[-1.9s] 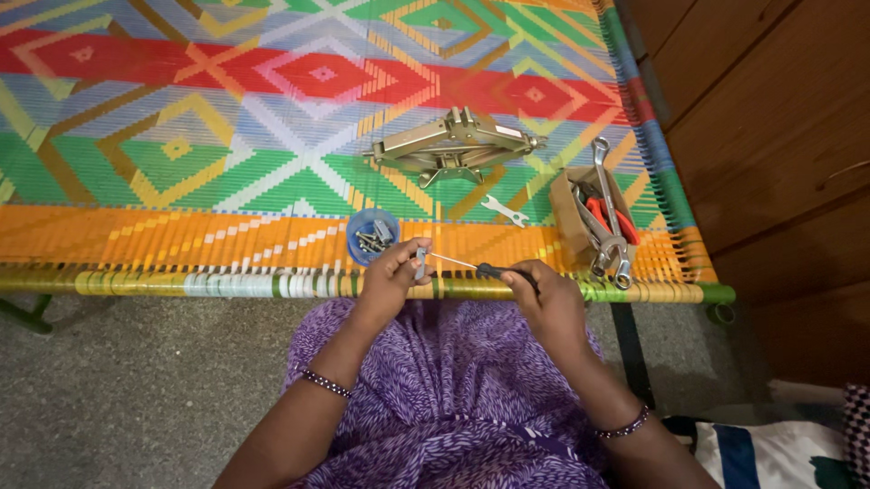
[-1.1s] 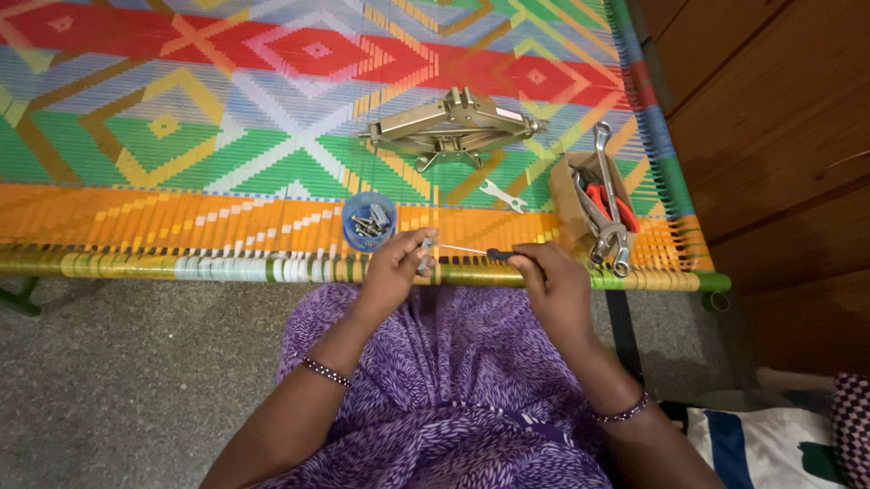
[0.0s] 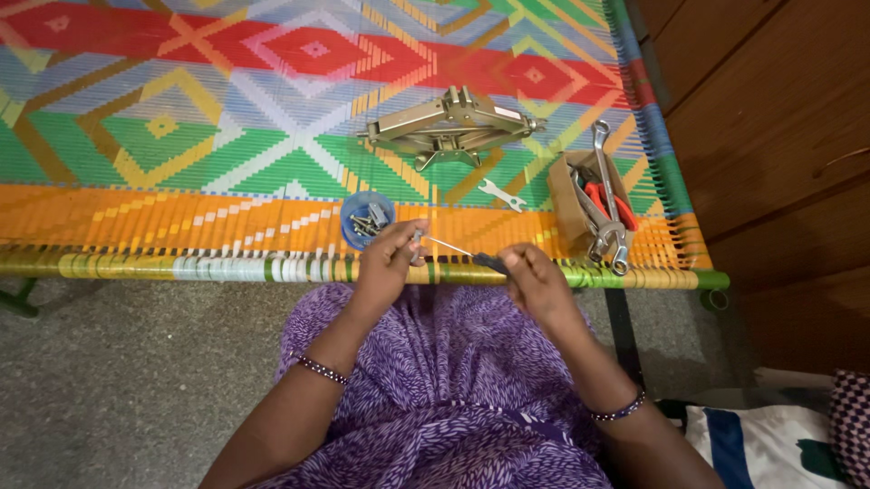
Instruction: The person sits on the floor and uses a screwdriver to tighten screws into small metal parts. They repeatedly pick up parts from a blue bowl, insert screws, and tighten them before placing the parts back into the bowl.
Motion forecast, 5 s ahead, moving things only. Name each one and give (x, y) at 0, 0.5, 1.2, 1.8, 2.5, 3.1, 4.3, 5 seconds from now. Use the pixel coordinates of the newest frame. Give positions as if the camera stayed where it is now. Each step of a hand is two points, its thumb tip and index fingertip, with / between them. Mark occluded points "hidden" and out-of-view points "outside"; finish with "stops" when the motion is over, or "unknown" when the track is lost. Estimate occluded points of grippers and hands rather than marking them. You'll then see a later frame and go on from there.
black-handled screwdriver: (477, 258) (482, 253) (481, 252) (491, 238) (483, 250) (483, 253) (478, 257) (476, 259)
right hand: (508, 261)/(505, 262) (498, 269)/(506, 252) (500, 266)/(512, 245) (511, 259)/(519, 239) (502, 269)/(506, 247) (502, 267)/(506, 248) (502, 271)/(506, 264) (488, 282)/(493, 260)

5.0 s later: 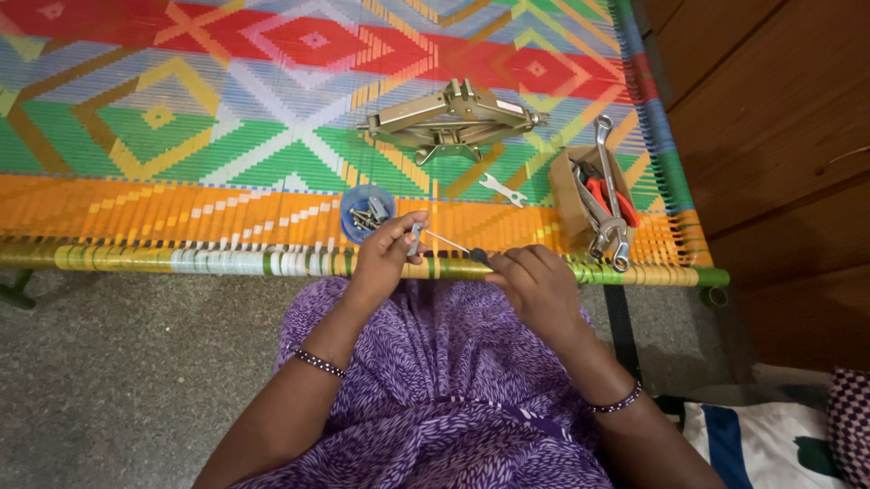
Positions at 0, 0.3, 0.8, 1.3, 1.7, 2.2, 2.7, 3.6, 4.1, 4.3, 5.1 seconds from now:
left hand: (413, 235)/(423, 217) (422, 245)/(436, 229) (410, 232)/(417, 207) (412, 236)/(418, 210) stops
right hand: (486, 276)/(492, 255) (506, 258)/(506, 254) (501, 264)/(503, 245) (494, 270)/(497, 247) (492, 271)/(496, 250) (500, 264)/(502, 247) (516, 249)/(505, 248) (489, 270)/(493, 246) (488, 273)/(485, 266) (495, 269)/(470, 287) (505, 265)/(500, 247)

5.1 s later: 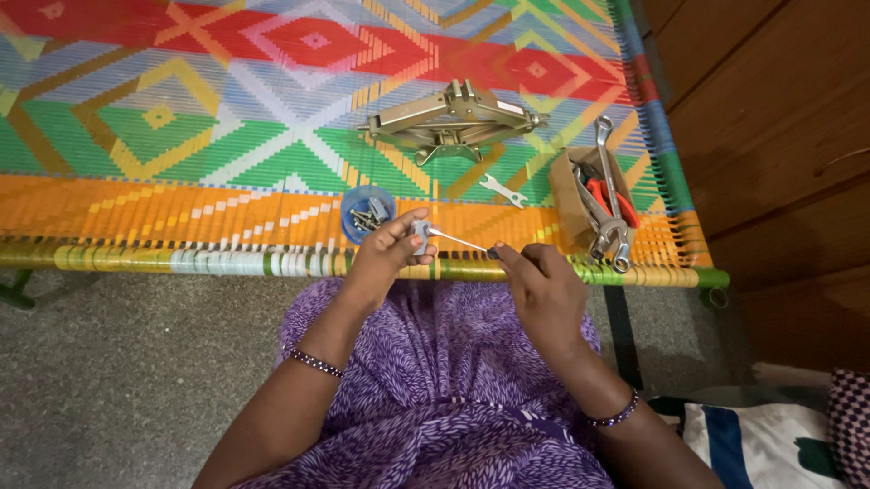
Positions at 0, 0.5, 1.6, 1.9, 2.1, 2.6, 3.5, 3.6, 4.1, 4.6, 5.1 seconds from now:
black-handled screwdriver: (489, 253) (490, 252) (488, 263) (478, 265) (483, 258) (492, 254) (491, 258) (492, 258) (478, 277) (496, 255) (494, 255)
right hand: (506, 265)/(501, 247) (507, 263)/(500, 245) (499, 272)/(501, 273) (491, 270)/(495, 286) (490, 271)/(493, 250) (503, 265)/(502, 248) (498, 270)/(499, 249) (497, 271)/(500, 252) (493, 276)/(474, 287) (506, 265)/(501, 245) (502, 267)/(500, 244)

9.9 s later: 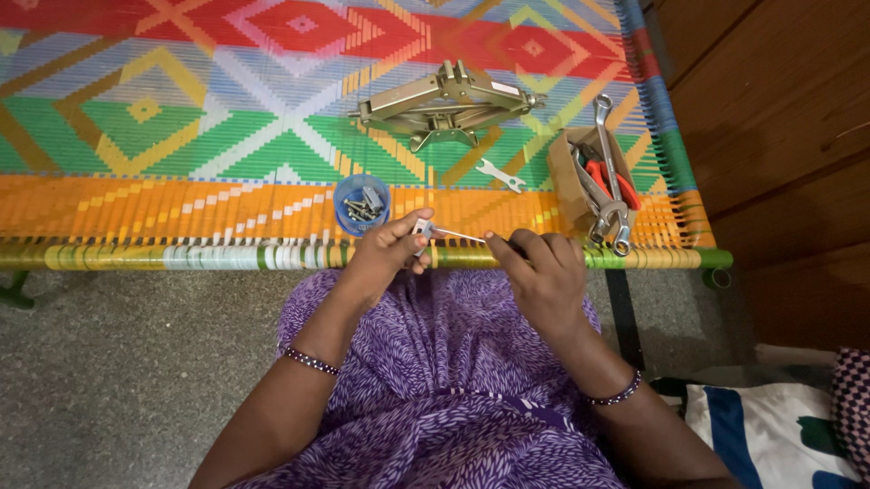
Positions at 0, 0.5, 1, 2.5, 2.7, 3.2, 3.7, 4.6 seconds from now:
black-handled screwdriver: (488, 242) (486, 244) (495, 237) (508, 239) (492, 241) (509, 238) (503, 242) (494, 224)
small grey metal part: (421, 232) (420, 228) (415, 227) (441, 245) (464, 260) (430, 244) (366, 206) hidden
blue bowl of screws: (362, 202) (362, 202) (362, 202) (362, 202) (362, 202) (362, 202) (362, 202) (331, 199)
left hand: (424, 236)/(429, 211) (422, 237)/(429, 212) (406, 220)/(425, 204) (439, 260)/(430, 199) (459, 275)/(455, 217) (431, 253)/(430, 230) (356, 207)/(346, 188) (301, 220)/(294, 214)
right hand: (509, 255)/(491, 234) (497, 255)/(488, 238) (501, 248)/(496, 231) (486, 264)/(500, 248) (465, 278)/(486, 256) (496, 251)/(497, 252) (500, 256)/(496, 251) (483, 235)/(487, 238)

